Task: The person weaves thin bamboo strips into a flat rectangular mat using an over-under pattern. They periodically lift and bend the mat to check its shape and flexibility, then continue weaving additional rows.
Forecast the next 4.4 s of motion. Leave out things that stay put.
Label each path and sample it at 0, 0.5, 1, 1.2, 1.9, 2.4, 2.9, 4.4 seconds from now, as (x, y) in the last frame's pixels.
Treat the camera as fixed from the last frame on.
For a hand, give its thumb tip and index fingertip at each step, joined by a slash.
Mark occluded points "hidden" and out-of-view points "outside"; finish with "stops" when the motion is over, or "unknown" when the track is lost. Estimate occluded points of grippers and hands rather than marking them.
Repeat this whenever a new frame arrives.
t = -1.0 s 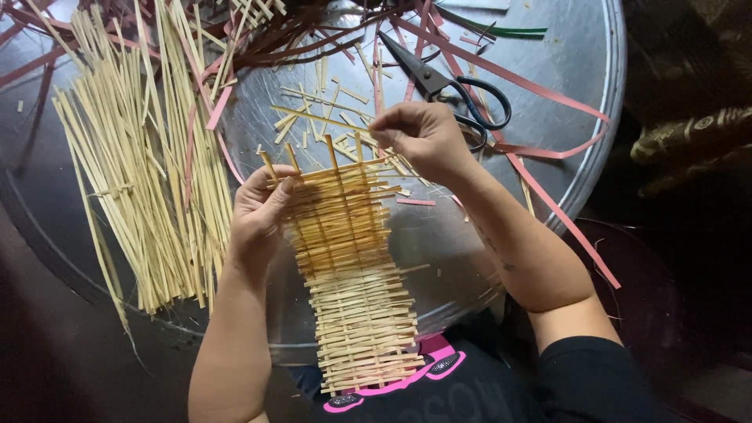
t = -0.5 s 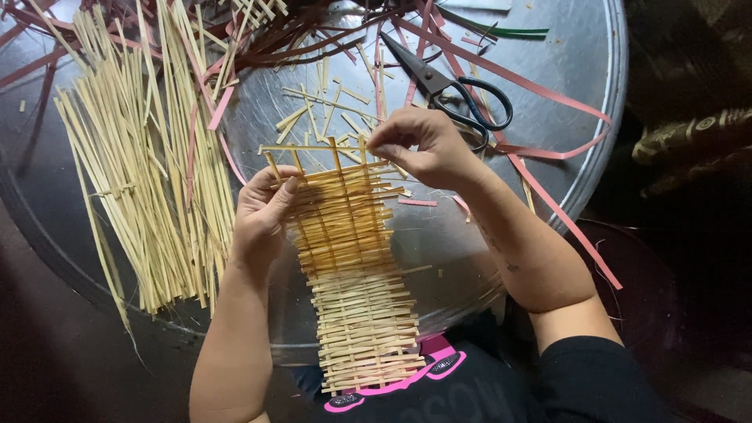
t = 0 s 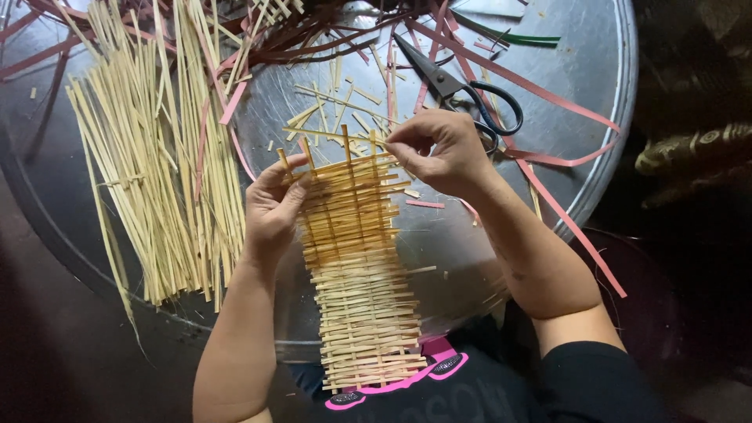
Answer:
thin bamboo strip: (337, 136) (340, 148) (337, 153) (334, 152) (327, 156) (327, 160) stops
left hand: (316, 179)/(312, 157) (316, 181)/(315, 161) (287, 162)/(296, 149) (286, 160)/(294, 147) (272, 159)/(278, 152) (275, 162)/(278, 157) (271, 165)/(275, 164) (258, 174)/(289, 159)
right hand: (392, 147)/(385, 141) (395, 151)/(385, 144) (390, 152)/(381, 149) (386, 152)/(378, 149) (379, 151)/(370, 152) stops

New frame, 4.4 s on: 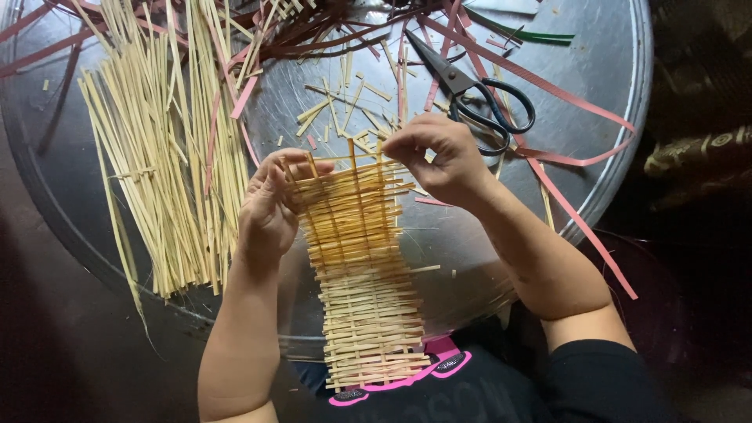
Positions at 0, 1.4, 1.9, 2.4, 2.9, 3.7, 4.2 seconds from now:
woven bamboo mat: (362, 275) (356, 270) (357, 270) (345, 261) (344, 266) (347, 267) (350, 268)
left hand: (269, 168)/(299, 154) (291, 146)/(303, 151) (297, 148)/(307, 158) (272, 147)/(272, 148) (286, 154)/(286, 152) (291, 159)/(296, 163) (294, 159)/(300, 164)
right hand: (391, 148)/(381, 146) (369, 143)/(367, 140) (369, 144)/(365, 142) (415, 103)/(417, 99) (418, 148)/(410, 132) (434, 92)/(430, 100) (413, 121)/(394, 104)

